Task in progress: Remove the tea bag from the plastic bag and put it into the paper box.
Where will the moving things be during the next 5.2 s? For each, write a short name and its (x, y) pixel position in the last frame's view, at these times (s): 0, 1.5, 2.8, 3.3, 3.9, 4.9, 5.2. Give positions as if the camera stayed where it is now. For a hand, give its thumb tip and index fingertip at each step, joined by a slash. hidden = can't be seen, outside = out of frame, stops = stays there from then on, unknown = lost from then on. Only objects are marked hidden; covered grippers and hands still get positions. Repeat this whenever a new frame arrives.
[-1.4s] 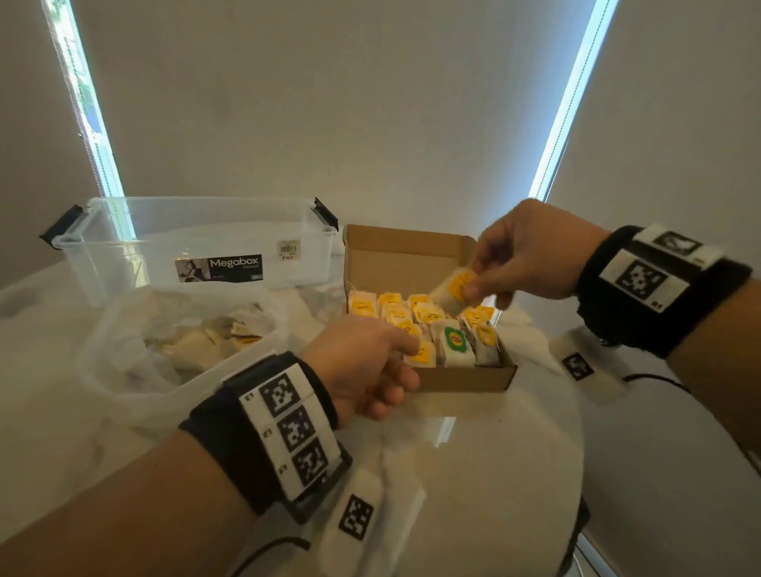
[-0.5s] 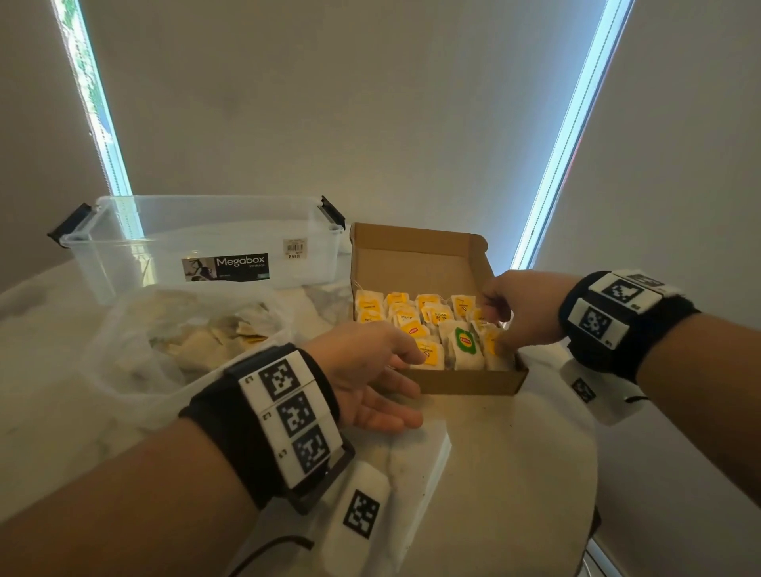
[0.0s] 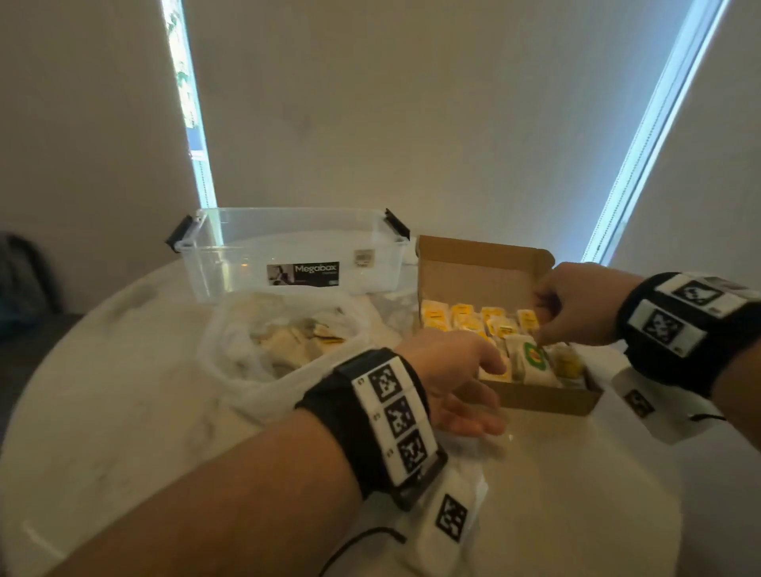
tea bag with yellow tag: hidden hidden hidden hidden (482, 293) (524, 307) (571, 329)
bunch of beige tea bags: hidden (288, 325) (341, 258) (381, 306) (452, 334) (496, 345) (466, 343)
translucent plastic bag: (285, 347) (311, 361) (266, 351) stops
left hand: (500, 370)/(493, 373) (269, 316)/(277, 314) (312, 223)/(319, 260) (368, 263)/(393, 277) (457, 276)/(495, 306) (520, 301)/(522, 300) (482, 305)/(493, 314)
right hand: (531, 339)/(546, 330) (312, 366)/(320, 327) (349, 258)/(349, 241) (380, 292)/(402, 291) (486, 281)/(491, 282) (533, 303)/(531, 306) (573, 316)/(566, 315)

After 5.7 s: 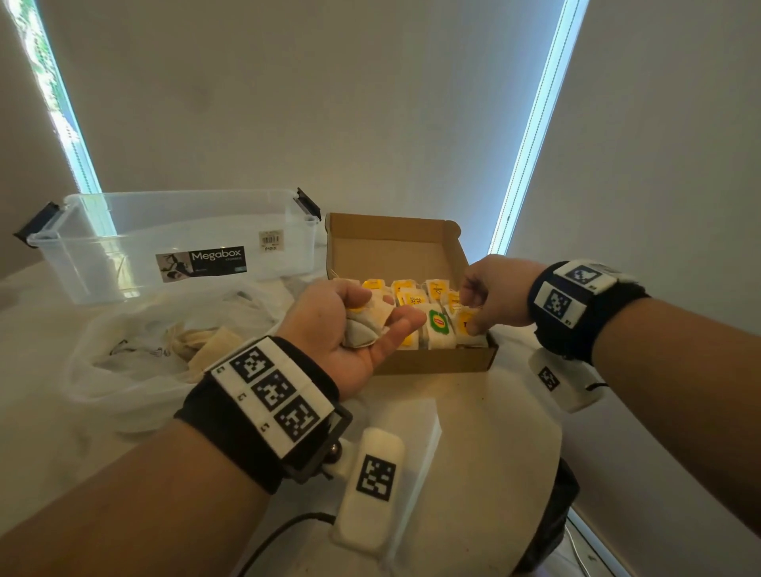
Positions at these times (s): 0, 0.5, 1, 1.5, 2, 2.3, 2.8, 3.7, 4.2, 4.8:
tea bag with yellow tag: hidden (383, 312) (367, 297) (338, 275) (341, 292) (359, 263) (345, 289) hidden hidden hidden
tea bag with yellow tag: hidden hidden hidden (303, 277) (299, 281) (252, 274) (240, 261) (314, 257) (344, 295) hidden
bunch of beige tea bags: (366, 324) (368, 336) (343, 333) (308, 319) (301, 318) (258, 305) (243, 303) (275, 302) (248, 304) (286, 306)
left hand: (374, 292)/(395, 297) (379, 279)/(428, 313) (368, 295)/(379, 296) (311, 272)/(322, 275) (306, 278)/(317, 276) (251, 262)/(271, 266) (237, 251)/(251, 252) (265, 253)/(286, 266) (238, 263)/(264, 267) (276, 311)/(290, 269)
right hand: (461, 329)/(463, 307) (378, 269)/(384, 267) (355, 265)/(359, 263) (355, 263)/(346, 252) (327, 266)/(327, 267) (355, 239)/(357, 236) (342, 273)/(336, 274) (313, 243)/(319, 244) (346, 284)/(344, 281) (263, 283)/(283, 291)

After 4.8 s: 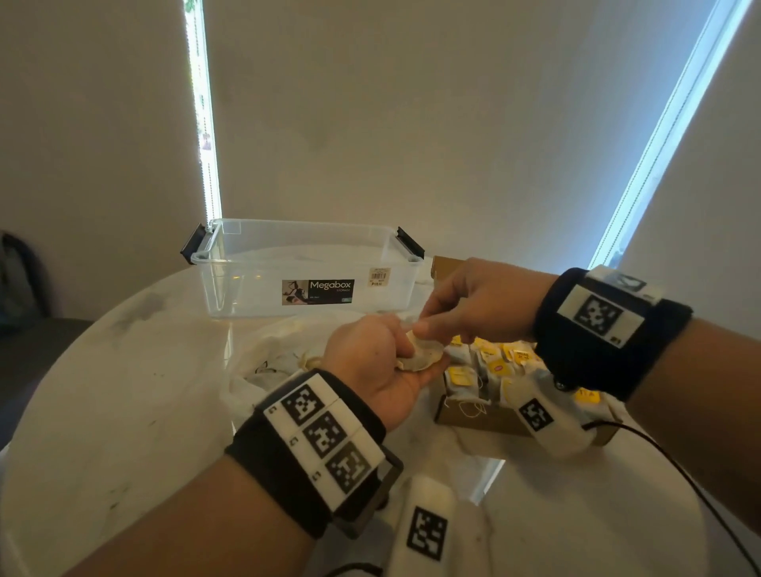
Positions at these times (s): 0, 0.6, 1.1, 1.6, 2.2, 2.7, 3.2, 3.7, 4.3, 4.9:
bunch of beige tea bags: (421, 352) (458, 316) (471, 311) (454, 347) hidden hidden hidden hidden hidden hidden
bunch of tagged tea bags: hidden hidden hidden (337, 378) (337, 378) (329, 370) (338, 372) (331, 360) (356, 329) (356, 322)
translucent plastic bag: (279, 363) (279, 363) (279, 363) (279, 363) (340, 401) (332, 405) (335, 409) (330, 410) (283, 373) (283, 373)
left hand: (414, 356)/(423, 315) (463, 335)/(462, 306) (445, 316)/(441, 314) (320, 284)/(319, 280) (307, 374)/(278, 363) (305, 350)/(318, 342) (305, 374)/(313, 356) (327, 392)/(326, 365) (296, 305)/(256, 269) (349, 276)/(385, 291)
right hand: (406, 328)/(417, 336) (458, 297)/(450, 300) (463, 298)/(471, 308) (445, 345)/(458, 334) (351, 398)/(350, 360) (335, 381)/(315, 368) (347, 389)/(332, 387) (317, 392)/(317, 356) (365, 329)/(356, 322) (355, 334)/(351, 314)

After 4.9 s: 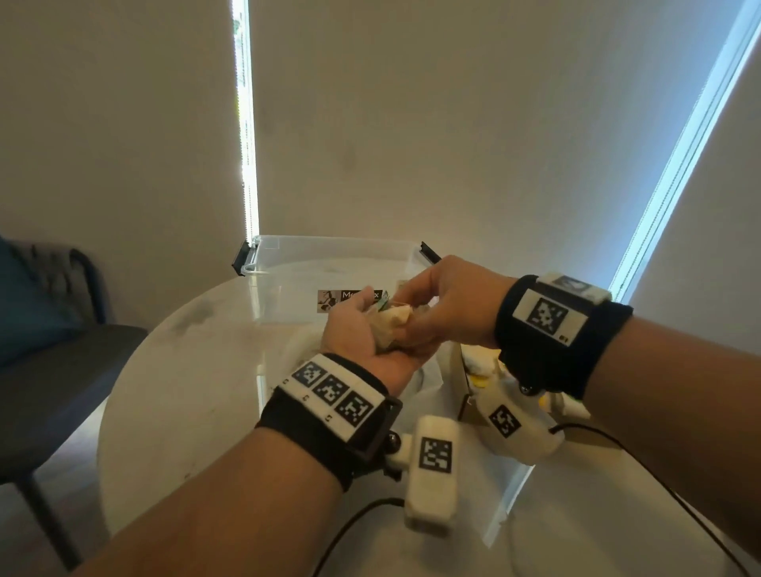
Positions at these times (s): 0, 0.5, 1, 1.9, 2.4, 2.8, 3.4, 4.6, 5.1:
bunch of tagged tea bags: (389, 325) (436, 334) (453, 347) (449, 353) (470, 362) (475, 349) (466, 349) (440, 355) (438, 348)
tea bag with green tag: hidden (419, 330) (438, 323) (475, 310) (464, 315) (465, 306) (463, 309) hidden (458, 335)
left hand: (383, 285)/(414, 299) (435, 307)/(453, 316) (447, 315)/(466, 308) (478, 307)/(494, 315) (491, 321)/(485, 312) (485, 308)/(484, 297) (482, 306)/(473, 305) (437, 333)/(428, 308) (447, 307)/(473, 314)
right hand: (389, 334)/(385, 318) (466, 295)/(457, 289) (439, 322)/(439, 327) (577, 201)/(550, 207) (484, 312)/(488, 309) (485, 300)/(487, 309) (479, 299)/(480, 295) (439, 327)/(459, 332) (468, 341)/(478, 317)

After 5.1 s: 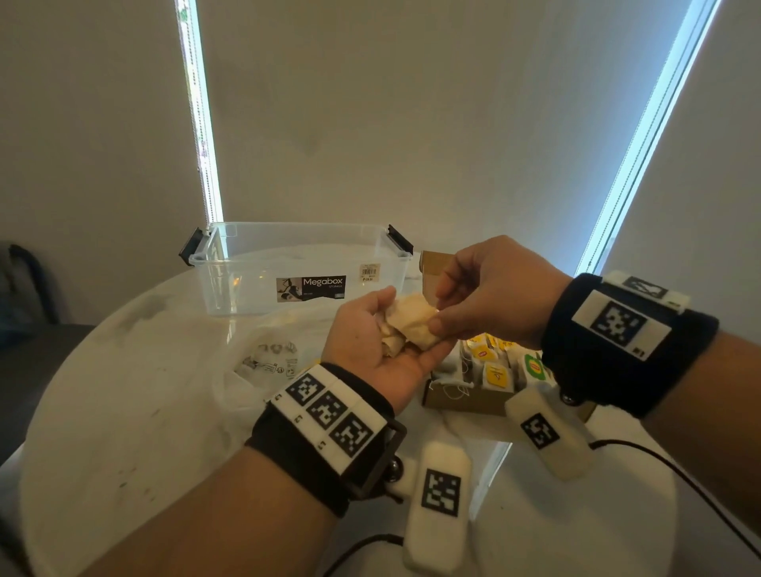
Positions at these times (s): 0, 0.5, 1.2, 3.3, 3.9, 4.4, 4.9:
bunch of tagged tea bags: (396, 333) (391, 310) (423, 351) (389, 320) (402, 329) (401, 314) (420, 307)
tea bag with green tag: (414, 319) (422, 302) (447, 278) hidden hidden hidden hidden
tea bag with yellow tag: hidden hidden hidden (412, 319) (431, 310) (449, 280) (445, 285)
left hand: (403, 291)/(431, 297) (436, 314)/(421, 287) (456, 300)/(449, 312) (375, 296)/(396, 306) (402, 283)/(424, 299) (400, 300)/(411, 304) (425, 307)/(421, 294)
right hand: (423, 325)/(433, 300) (431, 316)/(437, 309) (446, 292)/(447, 286) (415, 319)/(412, 309) (431, 299)/(431, 301) (451, 267)/(441, 274) (442, 268)/(457, 260)

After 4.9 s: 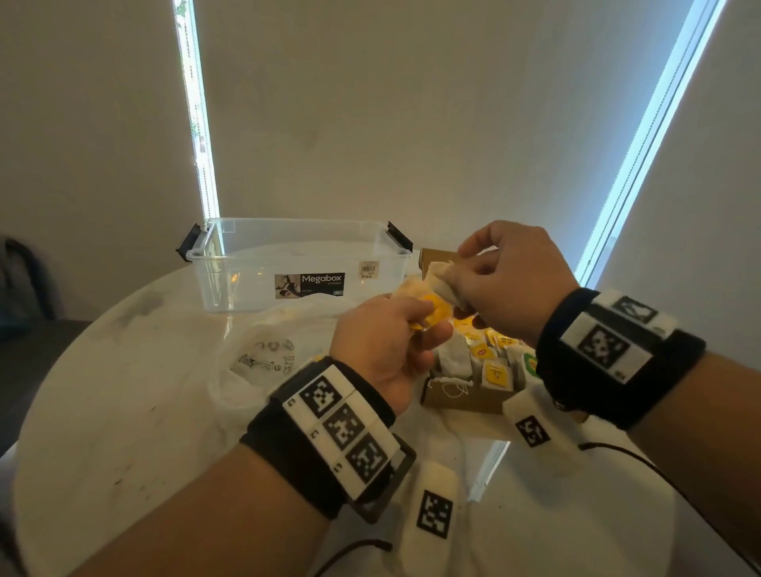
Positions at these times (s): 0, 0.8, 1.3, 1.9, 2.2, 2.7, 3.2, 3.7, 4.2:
bunch of tagged tea bags: (420, 305) (417, 311) (397, 308) (417, 325) (421, 327) (407, 321) (399, 329) (419, 339) (427, 336)
tea bag with yellow tag: (445, 282) (452, 314) (451, 355) (452, 356) (453, 357) (454, 358) (454, 358) hidden hidden
tea bag with yellow tag: hidden hidden hidden (452, 326) (462, 311) (455, 303) (480, 312) (460, 317) hidden
left hand: (425, 304)/(421, 292) (434, 298)/(435, 301) (397, 303)/(397, 301) (448, 338)/(450, 323) (449, 322)/(450, 318) (438, 312)/(440, 307) (420, 323)/(426, 323) (425, 335)/(449, 324) (425, 317)/(454, 310)
right hand: (442, 264)/(457, 257) (437, 286)/(436, 297) (448, 344)/(444, 342) (426, 308)/(430, 317) (445, 296)/(453, 306) (471, 314)/(476, 306) (482, 303)/(474, 300) (466, 310)/(464, 300) (441, 345)/(436, 315)

